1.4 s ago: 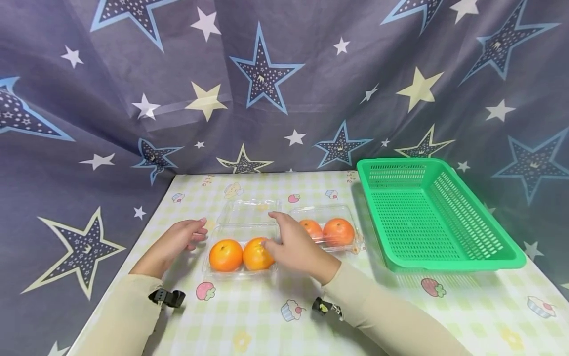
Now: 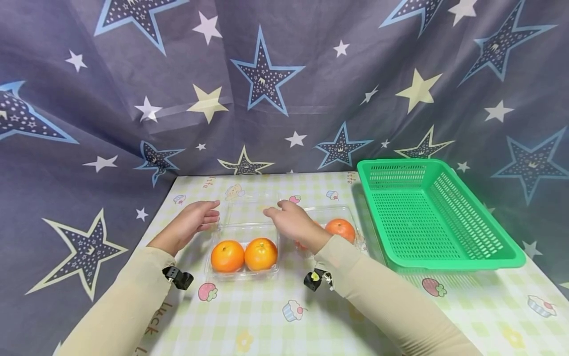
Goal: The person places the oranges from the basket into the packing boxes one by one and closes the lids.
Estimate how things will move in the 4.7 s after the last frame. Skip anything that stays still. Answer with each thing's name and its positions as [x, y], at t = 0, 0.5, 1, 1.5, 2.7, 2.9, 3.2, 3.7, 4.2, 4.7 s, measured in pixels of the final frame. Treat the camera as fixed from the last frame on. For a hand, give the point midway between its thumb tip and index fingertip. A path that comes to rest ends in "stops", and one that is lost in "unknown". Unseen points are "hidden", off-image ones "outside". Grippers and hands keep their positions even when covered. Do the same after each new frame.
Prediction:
clear plastic clamshell box: [246, 237] [247, 234] [245, 234] [244, 237] [243, 250] stops
left hand: [213, 202] [206, 199] [202, 198] [198, 203] [194, 231] [194, 235] [196, 241] [198, 251] [201, 255] [201, 260]
right hand: [265, 204] [267, 202] [271, 200] [267, 201] [270, 228] [271, 233] [272, 238] [271, 246] [272, 257] [272, 266]

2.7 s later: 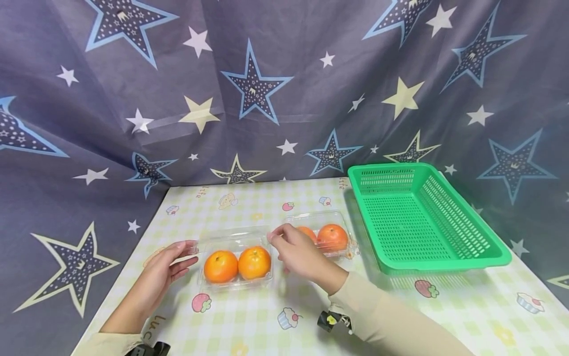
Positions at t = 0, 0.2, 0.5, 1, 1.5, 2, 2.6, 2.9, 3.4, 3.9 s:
left hand: [186, 240] [186, 244] [188, 250] [191, 260] [194, 264] [194, 269] [197, 278] [197, 280] stops
right hand: [262, 235] [264, 239] [265, 244] [264, 253] [265, 263] [265, 273] [260, 279] stops

